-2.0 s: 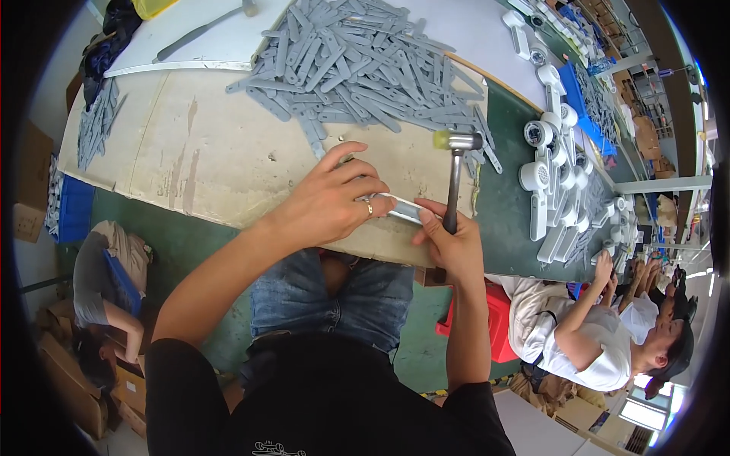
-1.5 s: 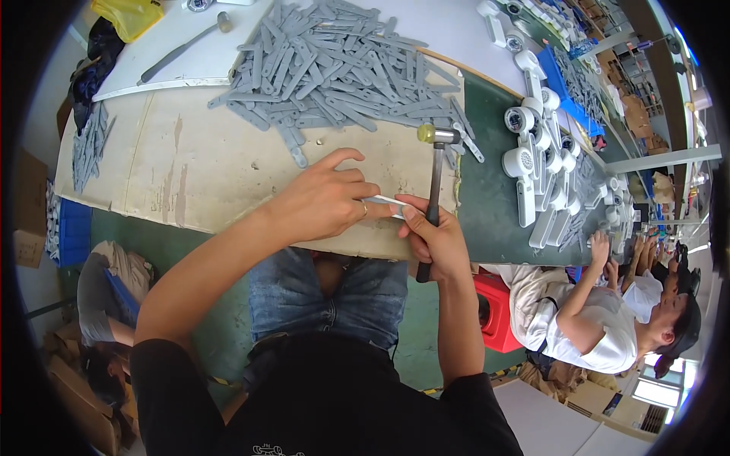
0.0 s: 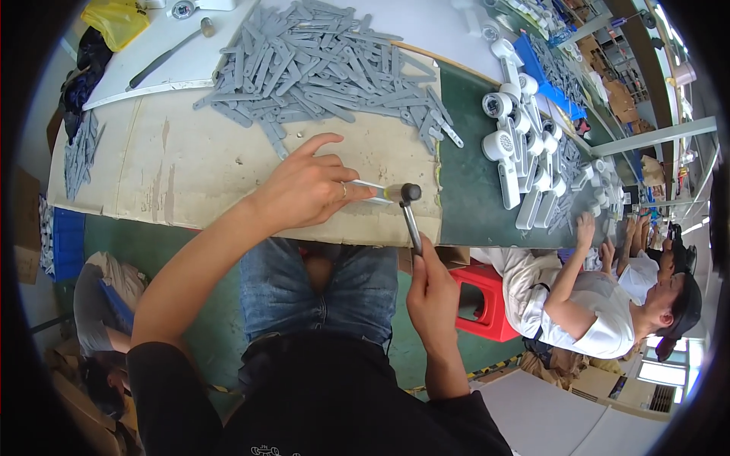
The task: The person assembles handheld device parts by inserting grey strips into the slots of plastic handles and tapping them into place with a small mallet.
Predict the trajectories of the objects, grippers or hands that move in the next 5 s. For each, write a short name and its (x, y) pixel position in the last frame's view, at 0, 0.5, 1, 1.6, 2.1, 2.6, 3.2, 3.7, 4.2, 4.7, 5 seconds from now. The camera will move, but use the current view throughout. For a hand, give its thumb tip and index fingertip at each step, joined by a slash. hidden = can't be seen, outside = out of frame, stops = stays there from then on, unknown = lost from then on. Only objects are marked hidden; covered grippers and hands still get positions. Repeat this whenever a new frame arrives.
small mallet with yellow and black tips: (412, 226) (440, 220) (431, 216) (397, 212) (432, 213) (432, 219) (412, 215) (409, 221) (385, 214) (447, 218) (445, 187)
white handheld fan body: (358, 188) (353, 184) (384, 182) (377, 183) (380, 184) (382, 185) (381, 186) (381, 190) (386, 187) (386, 184) (334, 145)
grey plastic strip: (374, 193) (376, 208) (366, 181) (354, 183) (369, 187) (372, 188) (363, 187) (363, 190) (369, 189) (371, 188) (319, 161)
left hand: (349, 200)/(371, 197) (353, 201)/(375, 194) (339, 202)/(353, 167) (344, 198)/(326, 126) (366, 202)/(357, 130) (368, 202)/(362, 127) (358, 201)/(340, 126) (360, 201)/(340, 124) (359, 202)/(340, 125) (356, 201)/(367, 163) (297, 180)/(306, 156)
right hand: (423, 264)/(427, 239) (441, 257)/(444, 234) (438, 255)/(445, 227) (413, 252)/(415, 221) (437, 253)/(441, 227) (431, 256)/(437, 226) (423, 252)/(424, 223) (413, 254)/(416, 222) (405, 252)/(405, 221) (445, 255)/(450, 231) (440, 216)/(435, 193)

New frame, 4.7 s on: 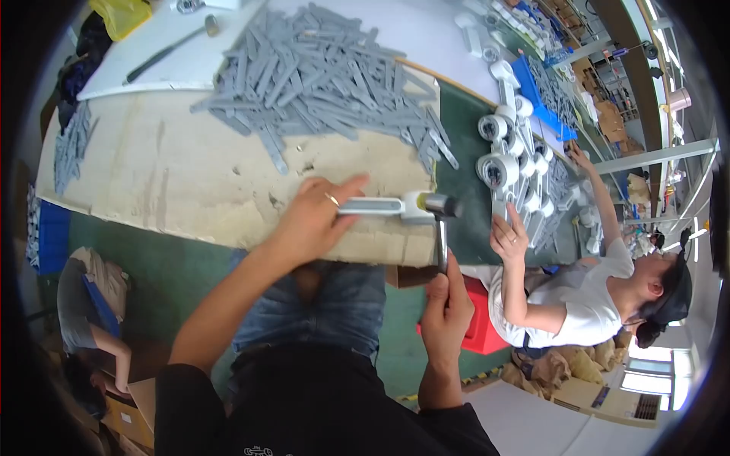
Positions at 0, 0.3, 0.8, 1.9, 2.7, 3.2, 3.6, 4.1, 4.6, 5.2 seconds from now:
small mallet with yellow and black tips: (441, 239) (441, 209) (389, 198) (402, 197) (555, 248) (554, 261) (546, 225) (492, 217) (426, 187) (435, 194)
dark-handled mallet with amber tip: (171, 50) (171, 50) (171, 50) (353, 132) (554, 246) (554, 260) hidden hidden hidden hidden
white handheld fan body: (388, 206) (341, 168) outside stops
grey plastic strip: (370, 206) (320, 178) (198, 15) hidden hidden hidden hidden hidden hidden hidden
white handheld fan body: (495, 186) (495, 186) (495, 186) (495, 186) (495, 186) (495, 186) (495, 186) (446, 204) (327, 210) (334, 209)
left hand: (353, 219)/(367, 182) (298, 196)/(308, 172) (202, 21)/(192, 12) (336, 131)/(347, 123) (336, 190)/(342, 169) (333, 195)/(340, 176) (337, 197)/(344, 180) (365, 216)/(383, 189) (315, 217)/(342, 205) (328, 147)/(338, 129)
right hand: (439, 275)/(444, 251) (435, 237)/(431, 214) (396, 227)/(389, 209) (371, 222)/(371, 202) (533, 247)/(528, 255) (547, 250)/(545, 258) (522, 233)/(525, 231) (468, 229)/(471, 255) (404, 210)/(397, 209) (411, 212)/(404, 208)

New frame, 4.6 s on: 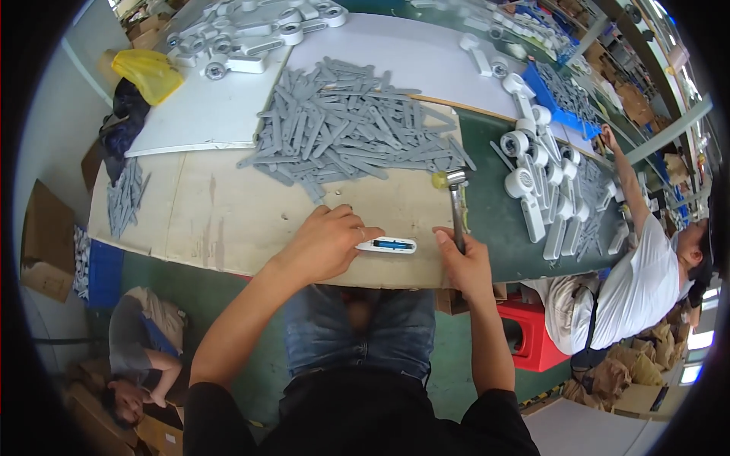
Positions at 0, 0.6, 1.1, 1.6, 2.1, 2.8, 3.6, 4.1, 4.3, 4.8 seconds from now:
small mallet with yellow and black tips: (456, 211) (466, 217) (473, 219) (507, 225) (443, 218) (425, 204) (437, 209) (448, 255) (443, 258) (444, 261)
white handheld fan body: (363, 242) (368, 240) (368, 240) (367, 242) (364, 230) (372, 234) (384, 232) stops
grey plastic strip: hidden (370, 172) (396, 217) (443, 238) (395, 235) (393, 236) (398, 237) stops
left hand: (356, 251)/(379, 237) (361, 187)/(368, 170) (384, 219)/(387, 216) (373, 251)/(378, 226) (371, 244)/(379, 208) (373, 246)/(376, 232) (372, 243)/(397, 237) (369, 242)/(395, 232) stops
right hand: (438, 235)/(432, 235) (445, 236)/(440, 233) (447, 238)/(440, 230) (465, 245)/(462, 238) (418, 241)/(415, 231) (412, 238)/(412, 229) (411, 235)/(405, 230) (454, 288)/(459, 259) (457, 292)/(461, 262) (455, 294)/(460, 262)

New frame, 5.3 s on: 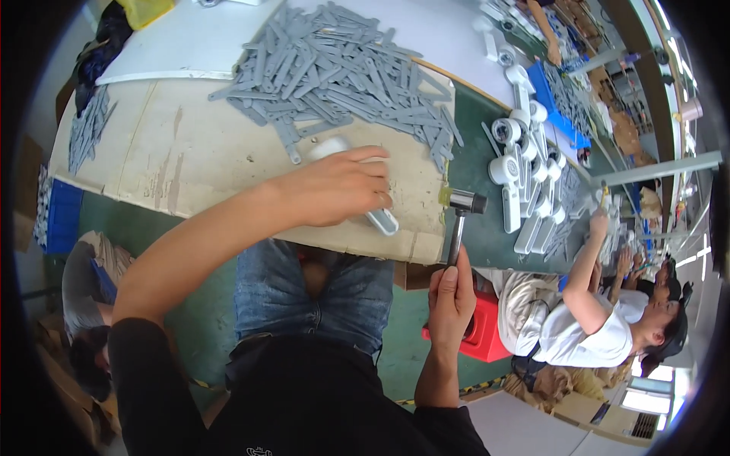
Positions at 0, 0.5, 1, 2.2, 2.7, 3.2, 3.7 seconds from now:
small mallet with yellow and black tips: (457, 233) (433, 229) (422, 211) (418, 208) (420, 215) (413, 216) (409, 220)
white handheld fan body: (359, 192) (382, 181) (387, 177) (392, 181) (396, 188) stops
grey plastic strip: (380, 218) (359, 189) (364, 178) (369, 181) (374, 188) stops
left hand: (361, 206)/(381, 203) (345, 216)/(354, 190) (354, 191)/(367, 145) (374, 199)/(360, 116) (377, 201)/(369, 125) (374, 198)/(366, 122) (365, 204)/(347, 121)
right hand: (451, 271)/(459, 243) (428, 267)/(435, 239) (428, 252)/(436, 221) (431, 249)/(436, 217) (429, 255)/(432, 220) (419, 248)/(421, 218) (411, 263)/(414, 223)

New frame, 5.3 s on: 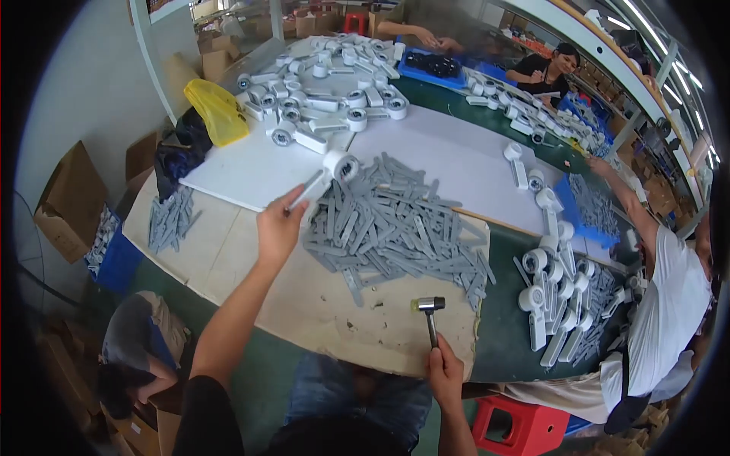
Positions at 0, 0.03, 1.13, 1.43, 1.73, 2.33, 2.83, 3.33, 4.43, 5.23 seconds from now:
small mallet with yellow and black tips: (431, 326) (432, 327) (550, 334) (531, 331) (534, 329) (419, 305) (416, 303) (430, 307) (500, 320) (466, 315)
white handheld fan body: (321, 182) (317, 164) hidden hidden hidden hidden hidden hidden hidden hidden
grey plastic strip: (303, 195) (301, 179) hidden hidden hidden hidden hidden hidden hidden hidden
white handheld fan body: (535, 315) (535, 315) (535, 315) (525, 312) (518, 311) (378, 317) (388, 318) (405, 324) (396, 326) (396, 326)
grey plastic strip: hidden hidden hidden hidden hidden hidden hidden hidden (460, 296) (422, 322)
left hand: (307, 214)/(305, 197) (305, 195)/(302, 179) (339, 283)/(331, 299) (339, 291)/(332, 306) (357, 295)/(348, 308) (359, 328)/(358, 283) (365, 331)/(374, 301) (390, 329)/(402, 318) (452, 295)/(456, 287) (412, 307)/(414, 308)
right hand: (434, 350)/(434, 332) (433, 350)/(433, 332) (532, 345)/(542, 345) (514, 339)/(532, 335) (508, 341)/(519, 338) (406, 333)/(417, 312) (405, 329)/(413, 313) (418, 335)/(428, 320) (481, 333)/(476, 336) (440, 329)/(437, 324)

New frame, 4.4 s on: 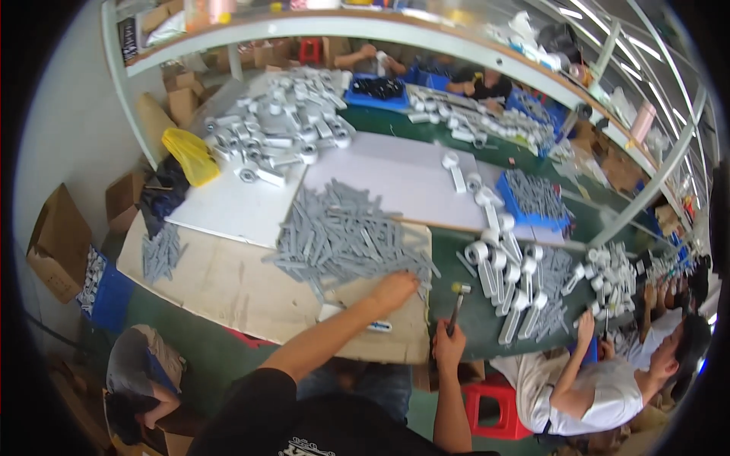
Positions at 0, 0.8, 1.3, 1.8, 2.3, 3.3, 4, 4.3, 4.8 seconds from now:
small mallet with yellow and black tips: (456, 308) (419, 304) (450, 305) (401, 305) (407, 297) (408, 300) (431, 297) (407, 306) (397, 302)
grey plastic strip: (417, 292) (381, 314) (421, 311) (377, 317) (387, 311) (386, 314) (403, 306) (377, 318) (381, 321)
left hand: (410, 291)/(413, 284) (370, 301)/(373, 303) (370, 328)/(371, 314) (365, 324)/(371, 301) (369, 319)/(373, 298) (371, 319)/(376, 292) (369, 321)/(372, 292) (365, 322)/(369, 291) (366, 324)/(371, 315)
right hand: (440, 321)/(436, 324) (398, 318)/(395, 315) (432, 321)/(434, 316) (397, 324)/(398, 316) (401, 316)/(400, 310) (399, 318)/(400, 313) (416, 315)/(416, 312) (397, 323)/(395, 316) (392, 321)/(391, 316)

